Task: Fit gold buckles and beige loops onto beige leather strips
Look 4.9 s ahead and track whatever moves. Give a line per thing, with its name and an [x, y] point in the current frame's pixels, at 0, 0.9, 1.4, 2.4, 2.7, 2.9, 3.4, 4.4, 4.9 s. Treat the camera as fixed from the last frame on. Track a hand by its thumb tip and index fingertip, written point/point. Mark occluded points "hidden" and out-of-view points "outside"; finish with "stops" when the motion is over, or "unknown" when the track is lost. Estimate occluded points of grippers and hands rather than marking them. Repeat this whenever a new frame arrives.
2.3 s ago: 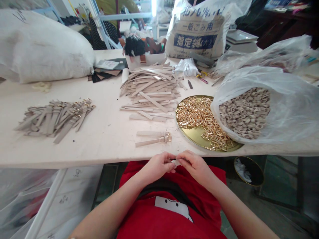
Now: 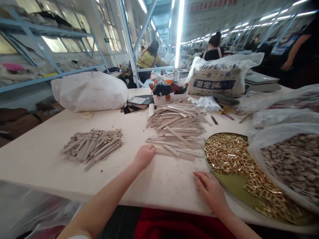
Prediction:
beige leather strip: [168, 153] [227, 229] [227, 231] [221, 222] [220, 212] [221, 206] [220, 217] [215, 191] [215, 193]
small beige loop: hidden hidden hidden [261, 184] [247, 195] [245, 200] [231, 212] hidden hidden
gold buckle: hidden hidden hidden hidden hidden hidden hidden [252, 186] [245, 177]
left hand: [153, 152]/[153, 148] [225, 222]/[223, 208] [226, 201]/[233, 205] [233, 207]/[240, 202] [235, 197]/[238, 204] [235, 203]/[235, 213] [234, 216]/[228, 201] [229, 190]/[226, 191] [228, 193]/[225, 193]
right hand: [197, 179]/[194, 174] [230, 203]/[229, 198] [309, 177]/[304, 172] [267, 186]/[262, 180] [251, 196]/[248, 195] [248, 200]/[246, 200] [237, 216]/[234, 210] [254, 186]/[250, 184] [244, 177]/[244, 180]

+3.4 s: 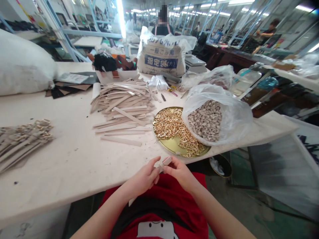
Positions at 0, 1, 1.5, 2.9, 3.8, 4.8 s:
beige leather strip: [153, 173] [152, 156] [153, 157] [157, 170] [157, 173] [160, 171]
gold buckle: hidden [179, 143] [175, 139] [160, 164] [159, 170] [162, 168]
left hand: [161, 168]/[161, 159] [161, 151]/[160, 153] [160, 154]/[160, 154] [164, 166]/[163, 172] [163, 174]/[159, 179] [162, 170]/[159, 177]
right hand: [163, 167]/[163, 164] [180, 143]/[178, 142] [174, 139]/[174, 141] [164, 163]/[164, 168] [162, 169]/[162, 173] [163, 169]/[165, 170]

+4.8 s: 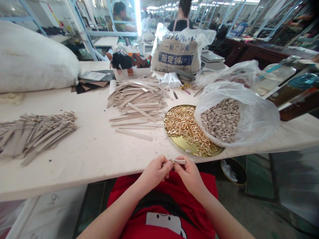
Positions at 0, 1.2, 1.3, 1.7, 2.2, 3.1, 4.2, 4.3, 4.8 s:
beige leather strip: [169, 164] [165, 158] [164, 159] [167, 164] [166, 164] [165, 166] [165, 169] [164, 170] [164, 173]
gold buckle: [172, 161] hidden hidden hidden [171, 161] [171, 163] [178, 165] [177, 165] [175, 169]
small beige loop: hidden [179, 150] [176, 153] [173, 161] [169, 162] hidden [170, 167] [169, 167] [168, 172]
left hand: [172, 164]/[169, 169] [170, 154]/[168, 158] [170, 156]/[168, 160] [170, 163]/[169, 167] [170, 162]/[172, 162] [168, 168]/[166, 165] [168, 173]/[168, 171] [169, 173]/[169, 169] [168, 174]/[168, 177]
right hand: [173, 163]/[174, 164] [179, 148]/[176, 147] [176, 150]/[173, 149] [176, 157]/[170, 156] [172, 158]/[173, 159] [171, 166]/[172, 167] [172, 168]/[172, 165] [172, 167]/[172, 164] [171, 170]/[169, 169]

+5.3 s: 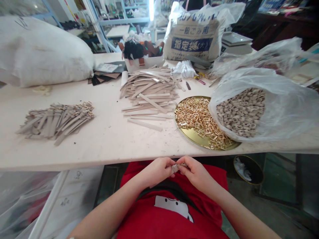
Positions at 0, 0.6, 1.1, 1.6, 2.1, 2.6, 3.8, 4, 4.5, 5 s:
beige leather strip: [172, 170] [173, 177] [174, 184] [170, 175] [161, 153] [157, 147] [148, 133] stops
beige leather strip: [145, 125] [145, 125] [145, 125] [145, 125] [145, 125] [145, 125] [160, 141] [176, 149] [182, 145] [178, 151]
gold buckle: [181, 166] [185, 175] [187, 184] hidden hidden hidden hidden [161, 137] stops
small beige loop: [175, 169] [176, 176] [179, 185] [174, 175] [163, 151] hidden hidden hidden hidden hidden
left hand: [174, 169]/[177, 174] [175, 176]/[176, 171] [179, 191]/[174, 197] [173, 180]/[170, 186] [160, 151]/[159, 158] [157, 145]/[157, 150] [173, 139]/[166, 141] [190, 147]/[182, 145] [192, 136]/[196, 133] [187, 141]/[192, 138]
right hand: [180, 166]/[177, 167] [182, 176]/[180, 176] [182, 184]/[181, 183] [176, 174]/[174, 174] [166, 151]/[162, 149] [158, 148]/[156, 144] [196, 135]/[192, 134] [204, 134]/[202, 140] [233, 116]/[235, 116] [215, 119]/[213, 118]

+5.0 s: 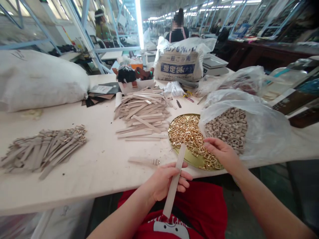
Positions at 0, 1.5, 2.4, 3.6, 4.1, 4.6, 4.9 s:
beige leather strip: [175, 181] [168, 194] [165, 193] [169, 183] [172, 177] [170, 171] [163, 167]
small beige loop: [205, 143] [188, 168] [183, 171] [180, 173] [176, 175] hidden hidden
left hand: [182, 172]/[187, 166] [176, 183]/[178, 186] [174, 185]/[178, 188] [174, 181]/[173, 191] [174, 174]/[173, 168] [172, 166]/[173, 176] [172, 162]/[170, 166]
right hand: [206, 143]/[205, 141] [189, 166]/[190, 166] [184, 169]/[183, 167] [183, 170]/[180, 166] [176, 172]/[176, 175] [190, 144]/[191, 143] [181, 156]/[180, 153]

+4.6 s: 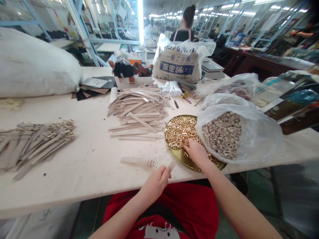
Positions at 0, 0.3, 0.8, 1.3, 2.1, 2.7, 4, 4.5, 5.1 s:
beige leather strip: [165, 173] [158, 169] [159, 173] [163, 177] [163, 182] [162, 184] [166, 181] [168, 171] [169, 171]
gold buckle: hidden [177, 156] [170, 172] [168, 174] [167, 179] [164, 178] [167, 179] hidden hidden
left hand: [168, 168]/[169, 179] [168, 164]/[166, 168] [169, 172]/[168, 174] [166, 176]/[166, 185] [169, 180]/[166, 187] [167, 182]/[164, 188] [169, 183]/[163, 192] [171, 172]/[169, 176] [178, 169]/[174, 177]
right hand: [186, 145]/[187, 145] [178, 158]/[177, 154] [173, 171]/[172, 171] [172, 170]/[173, 171] [171, 175]/[169, 178] [168, 183]/[166, 177] [168, 181]/[171, 182] [184, 167]/[182, 167] [203, 147]/[209, 148]

